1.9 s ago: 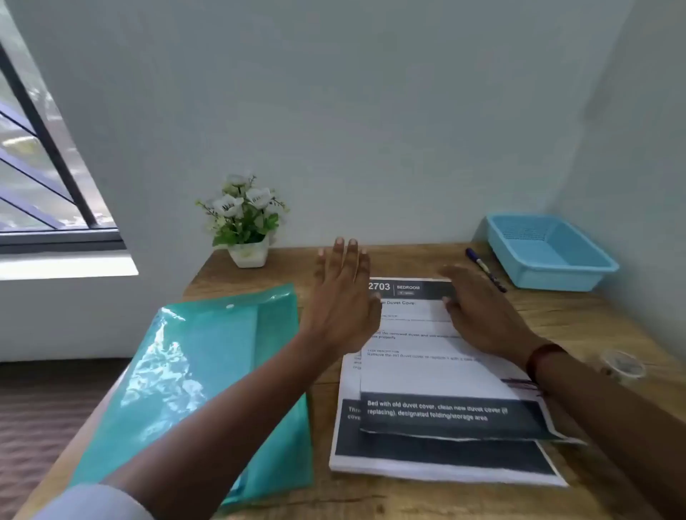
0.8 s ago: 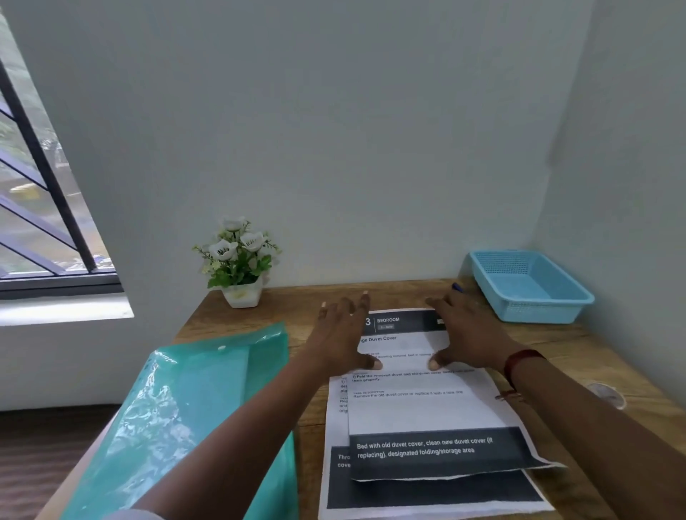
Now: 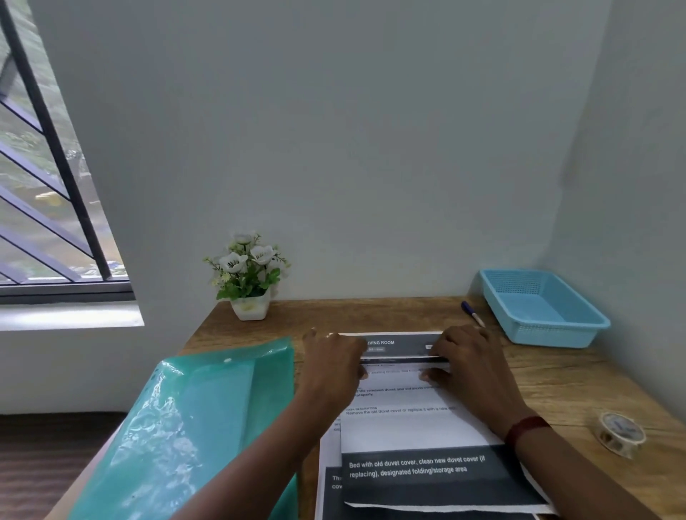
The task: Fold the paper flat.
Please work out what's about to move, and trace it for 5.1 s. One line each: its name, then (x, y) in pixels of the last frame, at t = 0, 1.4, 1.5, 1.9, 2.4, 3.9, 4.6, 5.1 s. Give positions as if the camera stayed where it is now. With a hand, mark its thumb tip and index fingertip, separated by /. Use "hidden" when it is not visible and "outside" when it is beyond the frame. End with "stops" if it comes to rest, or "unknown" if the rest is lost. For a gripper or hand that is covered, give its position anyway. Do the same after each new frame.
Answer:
printed paper sheet (2703, duvet cover): (423, 423) (392, 441) (391, 439) (394, 429) (396, 417) (390, 385) (397, 398) (391, 402)
left hand: (362, 361)/(363, 351) (382, 396)/(380, 358) (382, 397)/(379, 358) (386, 390)/(373, 353) (371, 384)/(360, 347) (353, 351)/(359, 334) (351, 395)/(368, 370) (376, 402)/(376, 365)
right hand: (429, 386)/(435, 370) (383, 402)/(382, 360) (386, 403)/(382, 361) (391, 395)/(387, 354) (421, 379)/(414, 350) (432, 348)/(426, 340) (429, 398)/(427, 387) (403, 406)/(399, 362)

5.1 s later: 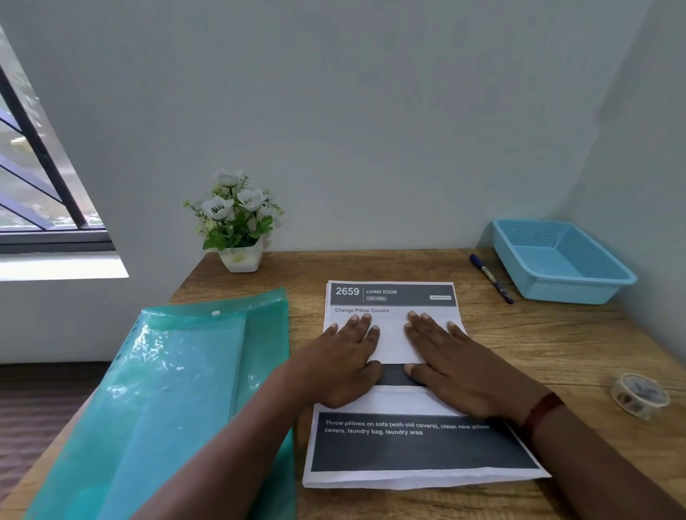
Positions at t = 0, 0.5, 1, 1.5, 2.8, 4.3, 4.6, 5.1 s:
printed paper sheet (2703, duvet cover): (394, 359) (391, 364) (396, 360) (390, 353) (392, 339) (394, 382) (395, 378) (394, 376)
left hand: (379, 360)/(379, 321) (387, 363)/(381, 322) (378, 361)/(365, 317) (362, 359)/(360, 308) (337, 314)/(346, 295) (389, 366)/(387, 325) (393, 365)/(385, 323) (398, 362)/(367, 317)
right hand: (408, 365)/(404, 318) (390, 369)/(384, 323) (417, 362)/(414, 316) (420, 356)/(422, 307) (452, 312)/(446, 300) (390, 375)/(388, 328) (392, 376)/(388, 325) (406, 365)/(405, 317)

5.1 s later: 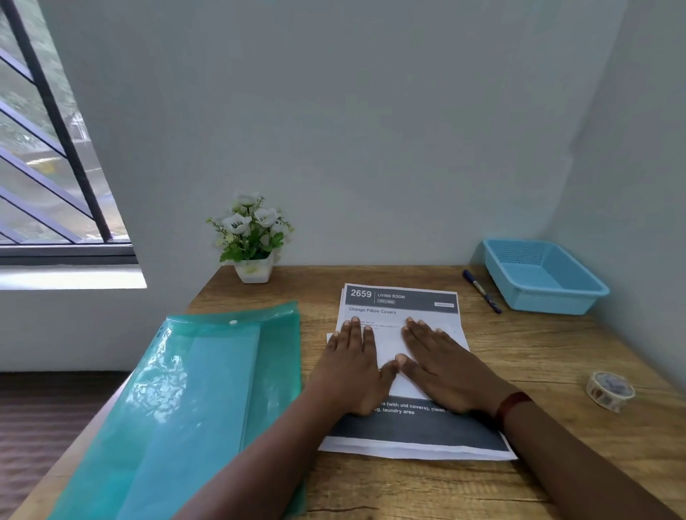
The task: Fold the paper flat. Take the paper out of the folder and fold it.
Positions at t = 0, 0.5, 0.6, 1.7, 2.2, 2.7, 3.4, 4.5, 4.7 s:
printed paper sheet (2703, duvet cover): (391, 360) (402, 365) (400, 366) (406, 362) (399, 362) (379, 356) stops
green translucent plastic folder: (200, 405) (200, 405) (200, 405) (200, 405) (200, 405) (200, 405) (200, 405) (217, 419) (215, 417)
left hand: (396, 360)/(368, 322) (394, 358)/(368, 320) (395, 359)/(369, 319) (395, 369)/(382, 327) (388, 364)/(373, 324) (350, 310)/(343, 278) (206, 341)/(213, 326) (232, 358)/(226, 338) (240, 363)/(237, 336)
right hand: (402, 359)/(402, 322) (403, 351)/(411, 318) (404, 351)/(412, 318) (418, 323)/(412, 319) (414, 341)/(413, 309) (421, 323)/(409, 300) (294, 371)/(281, 349) (272, 335)/(266, 331) (274, 333)/(270, 330)

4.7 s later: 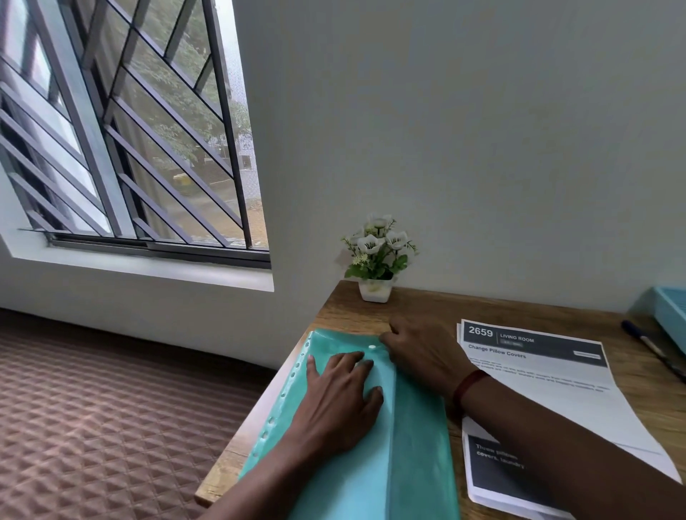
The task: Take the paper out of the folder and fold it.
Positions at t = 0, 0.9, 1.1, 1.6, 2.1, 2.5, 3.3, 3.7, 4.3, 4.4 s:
green translucent plastic folder: (362, 434) (360, 434) (360, 434) (359, 426) (362, 424) (364, 404) (350, 388) (353, 391) (346, 387) (340, 387)
white envelope: hidden hidden hidden hidden hidden hidden hidden (358, 387) (370, 347) (366, 332)
left hand: (380, 384)/(372, 355) (384, 390)/(375, 354) (385, 391)/(376, 355) (378, 379)/(361, 351) (348, 350)/(313, 345) (324, 313)/(311, 320) (359, 279)/(346, 271) (359, 284)/(346, 273) (336, 287)/(325, 277) (331, 291)/(319, 282)
right hand: (405, 358)/(403, 355) (378, 341)/(383, 348) (378, 334)/(385, 345) (396, 322)/(393, 316) (380, 336)/(376, 337) (387, 326)/(376, 326) (413, 329)/(406, 324) (416, 315)/(416, 314) (453, 268)/(447, 264) (467, 261)/(458, 255)

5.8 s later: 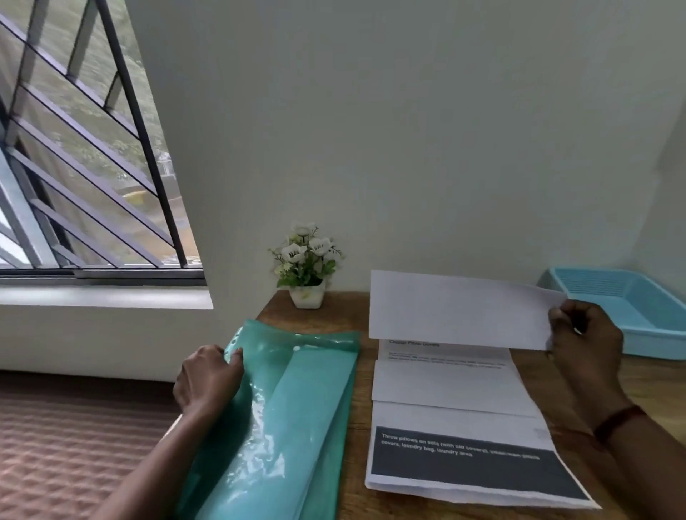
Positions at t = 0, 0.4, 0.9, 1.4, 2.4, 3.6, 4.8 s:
green translucent plastic folder: (273, 423) (282, 405) stops
white envelope: (463, 310) (460, 312) (429, 329) (398, 350) (395, 350) (390, 352) (373, 328)
left hand: (236, 347)/(223, 360) (259, 336)/(240, 322) (469, 371)/(462, 301) (441, 383)/(430, 304) (422, 389)/(421, 304) (414, 390)/(425, 306) (395, 365)/(394, 301)
right hand: (553, 310)/(555, 304) (554, 317)/(556, 313) (522, 325)/(520, 330) (486, 334)/(482, 332) (481, 338)/(489, 333) (476, 336)/(470, 334) (498, 322)/(495, 329)

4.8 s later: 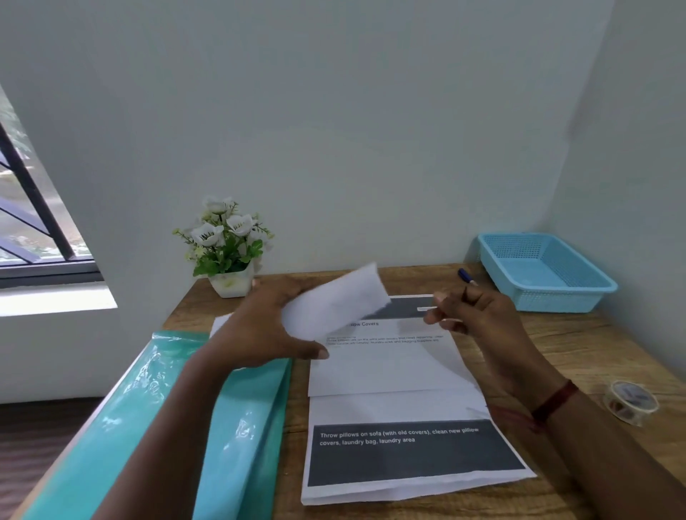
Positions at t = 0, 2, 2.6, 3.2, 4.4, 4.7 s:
printed paper sheet (2703, duvet cover): (388, 369) (435, 299) (432, 306) (425, 311) (420, 294) (411, 297)
white envelope: (302, 316) (283, 327) (289, 336) (291, 339) (294, 331) (299, 327)
left hand: (330, 356)/(325, 283) (264, 344)/(286, 333) (296, 341)/(311, 338) (299, 347)/(327, 337) (300, 335)/(321, 321) (305, 332)/(325, 314)
right hand: (435, 297)/(432, 304) (462, 290)/(450, 282) (462, 294)/(439, 287) (476, 293)/(446, 288) (489, 263)/(475, 262) (478, 268)/(461, 268)

